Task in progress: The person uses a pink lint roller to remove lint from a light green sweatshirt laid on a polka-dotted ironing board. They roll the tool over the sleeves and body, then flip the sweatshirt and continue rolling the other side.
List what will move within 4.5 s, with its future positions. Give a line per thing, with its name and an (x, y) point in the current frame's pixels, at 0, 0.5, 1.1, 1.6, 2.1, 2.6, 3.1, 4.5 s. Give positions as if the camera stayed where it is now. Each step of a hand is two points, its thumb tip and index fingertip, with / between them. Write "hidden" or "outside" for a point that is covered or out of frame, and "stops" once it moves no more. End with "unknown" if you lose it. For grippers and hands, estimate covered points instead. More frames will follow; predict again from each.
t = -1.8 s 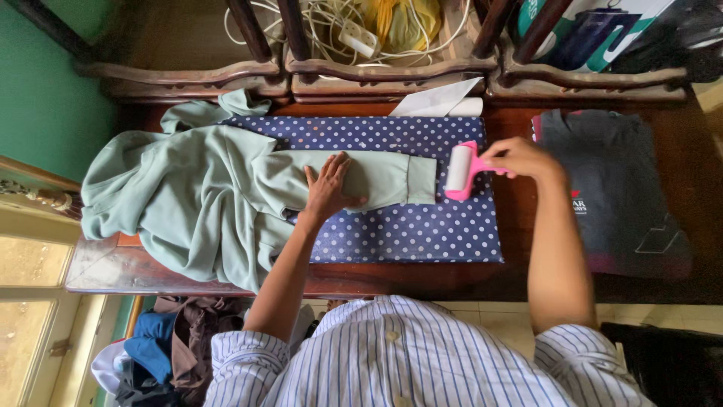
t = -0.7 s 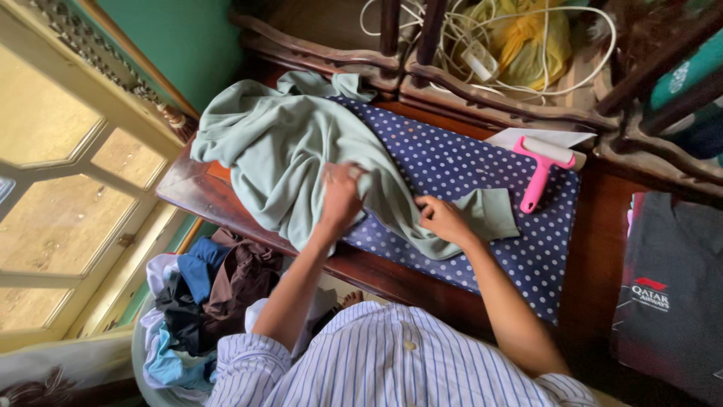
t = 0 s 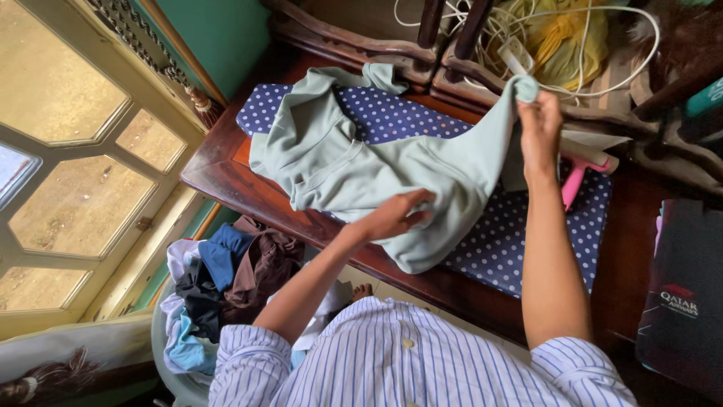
light green sweatshirt: (384, 181) (378, 184) (337, 203) (324, 194) (403, 153) (424, 177) (402, 189) (431, 201)
left hand: (423, 214)/(427, 196) (333, 203)/(329, 161) (280, 152)/(285, 143) (274, 137)/(275, 135) (296, 118)/(307, 88) (389, 222)/(392, 183) (299, 210)/(296, 195) (394, 113)/(393, 93)
right hand: (520, 107)/(524, 103) (443, 177)/(470, 134) (374, 203)/(366, 200) (344, 170)/(342, 167) (577, 138)/(579, 128) (482, 212)/(501, 191) (395, 230)/(389, 220) (551, 172)/(571, 162)

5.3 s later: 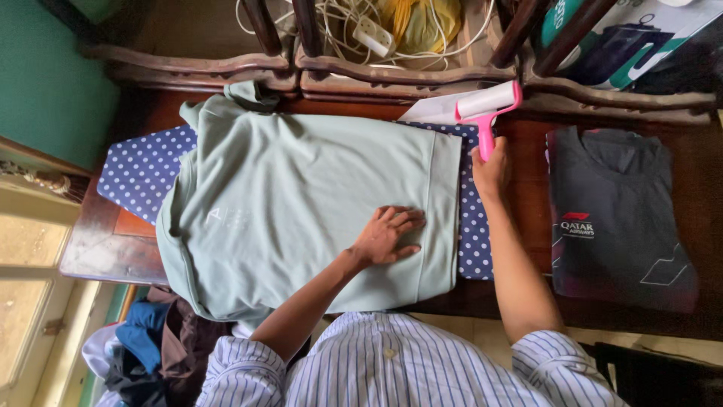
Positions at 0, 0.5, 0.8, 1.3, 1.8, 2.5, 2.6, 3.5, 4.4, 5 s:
light green sweatshirt: (316, 209) (323, 218) (308, 211) (332, 229) (331, 221) (306, 218) (308, 220) (311, 219) (299, 213) (314, 202)
pink lint roller: (487, 113) (449, 140) (437, 126) (322, 187) (309, 191) (309, 191) (309, 191) (309, 191) (171, 129) (240, 154)
left hand: (417, 250)/(422, 221) (439, 255)/(442, 228) (353, 226)/(354, 206) (181, 211)/(163, 198) (182, 171)/(181, 169) (166, 177)/(157, 177) (157, 180)/(147, 179) (137, 174)/(124, 173) (126, 185)/(113, 180) (125, 185)/(114, 181)
right hand: (473, 150)/(489, 147) (457, 173)/(469, 168) (438, 163)/(452, 160) (337, 194)/(331, 166) (241, 117)/(264, 109) (199, 120)/(196, 111) (202, 107)/(199, 101) (280, 112)/(284, 106) (178, 134)/(175, 113) (247, 148)/(257, 151)

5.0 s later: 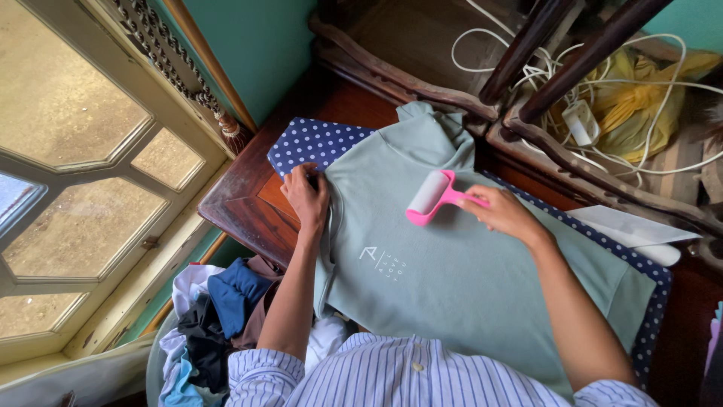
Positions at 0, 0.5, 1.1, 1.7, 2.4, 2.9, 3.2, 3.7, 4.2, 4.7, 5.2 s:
light green sweatshirt: (452, 260) (435, 263) (445, 261) stops
pink lint roller: (437, 197) (340, 143) (363, 174) (456, 192) (474, 199) (483, 178) (512, 204) (587, 257) (650, 316) (660, 342) (672, 301)
left hand: (320, 174)/(314, 167) (318, 172)/(312, 168) (313, 163)/(308, 163) (370, 195)/(368, 175) (377, 197)/(373, 179) (390, 204)/(390, 187) (437, 230)/(438, 209) (467, 241)/(465, 219) (511, 267)/(509, 241) stops
right hand: (460, 202)/(462, 206) (351, 150)/(363, 147) (380, 186)/(390, 182) (478, 197)/(477, 200) (501, 207)/(502, 210) (499, 189)/(500, 194) (538, 213)/(539, 217) (623, 274)/(615, 272) (685, 337)/(679, 342) (664, 375)/(679, 366) (688, 319)/(709, 321)

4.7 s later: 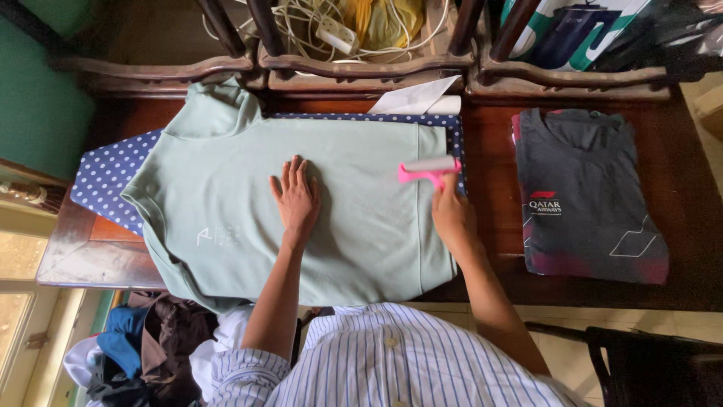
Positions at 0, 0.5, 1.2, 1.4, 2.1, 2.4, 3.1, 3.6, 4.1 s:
light green sweatshirt: (322, 209) (322, 209) (322, 209) (322, 209) (322, 209) (322, 209) (322, 209) (322, 209) (298, 209)
pink lint roller: (433, 171) (432, 138) (406, 136) (427, 186) (388, 185) (315, 175) (189, 187) (229, 190) (90, 206)
left hand: (313, 179)/(302, 161) (313, 181)/(302, 162) (311, 183)/(303, 165) (307, 200)/(300, 181) (294, 219)/(288, 203) (232, 239)/(215, 222) (144, 241)/(127, 225) (138, 242)/(118, 225) (105, 252)/(73, 252)
right hand: (438, 191)/(444, 179) (442, 144)/(454, 137) (429, 150)/(430, 144) (454, 188)/(453, 184) (409, 186)/(412, 182) (342, 175)/(340, 170) (223, 186)/(228, 180) (261, 183)/(261, 179) (125, 205)/(136, 195)

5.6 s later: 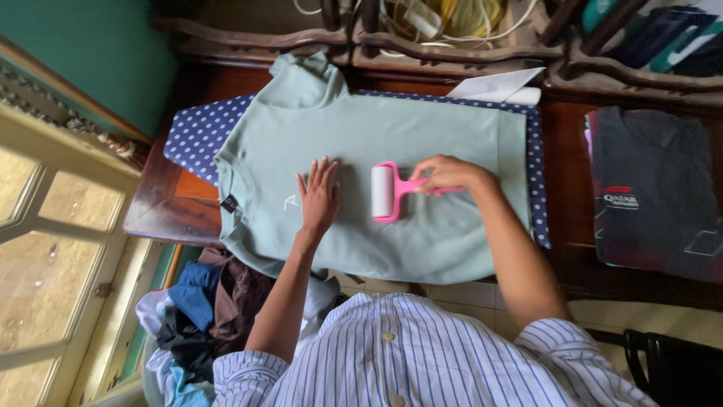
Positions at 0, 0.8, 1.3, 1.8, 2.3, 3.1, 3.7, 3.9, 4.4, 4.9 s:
light green sweatshirt: (361, 190) (361, 190) (361, 190) (361, 190) (371, 185) (357, 177) (355, 150) (362, 152) (370, 151) (354, 151)
pink lint roller: (392, 191) (524, 200) (523, 157) (565, 162) (553, 171) stops
left hand: (335, 183)/(333, 164) (411, 174)/(413, 154) (411, 171)/(412, 152) (411, 171)/(413, 151) (283, 176)/(244, 166) (256, 100)/(253, 100) (337, 135)/(338, 113) (363, 143)/(365, 122) (366, 143)/(367, 121) (346, 142)/(341, 119)
right hand: (417, 192)/(414, 186) (554, 202)/(550, 200) (537, 182)/(539, 176) (549, 181)/(567, 171) (482, 184)/(520, 162) (504, 115)/(520, 117) (504, 161)/(522, 162) (485, 166)/(494, 163) (501, 181)/(510, 186) (479, 164)/(493, 146)

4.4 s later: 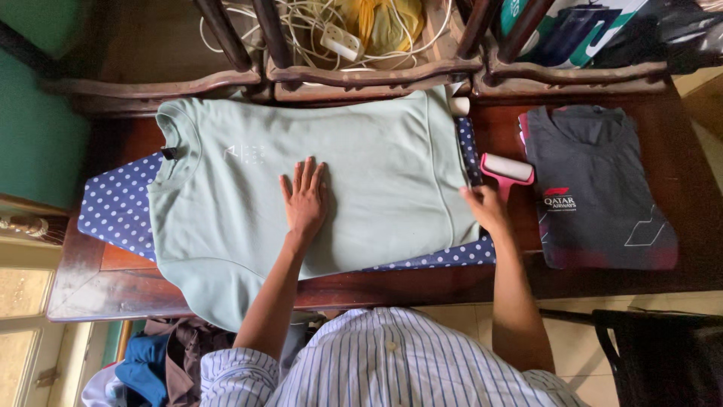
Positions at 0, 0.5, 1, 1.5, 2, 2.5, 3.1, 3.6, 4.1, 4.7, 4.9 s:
light green sweatshirt: (330, 187) (314, 190) stops
pink lint roller: (506, 176) (506, 176) (506, 176) (506, 176) (502, 170) (458, 139) (290, 162) (169, 152) (165, 144) (194, 150) (189, 145)
left hand: (322, 185)/(319, 164) (303, 188)/(293, 166) (281, 161)/(252, 135) (314, 172)/(305, 149) (420, 201)/(424, 181) (371, 201)/(372, 186) (177, 230)/(160, 220) (153, 246)/(139, 217) (143, 241)/(134, 217) (140, 240)/(131, 218) (138, 237)/(126, 224)
right hand: (460, 194)/(470, 197) (436, 184)/(445, 165) (386, 136)/(393, 115) (405, 176)/(408, 158) (482, 197)/(484, 190) (470, 176)/(477, 158) (307, 164)/(308, 152) (190, 151)/(192, 142) (184, 139)/(183, 130) (207, 141)/(204, 133) (206, 135)/(200, 126)

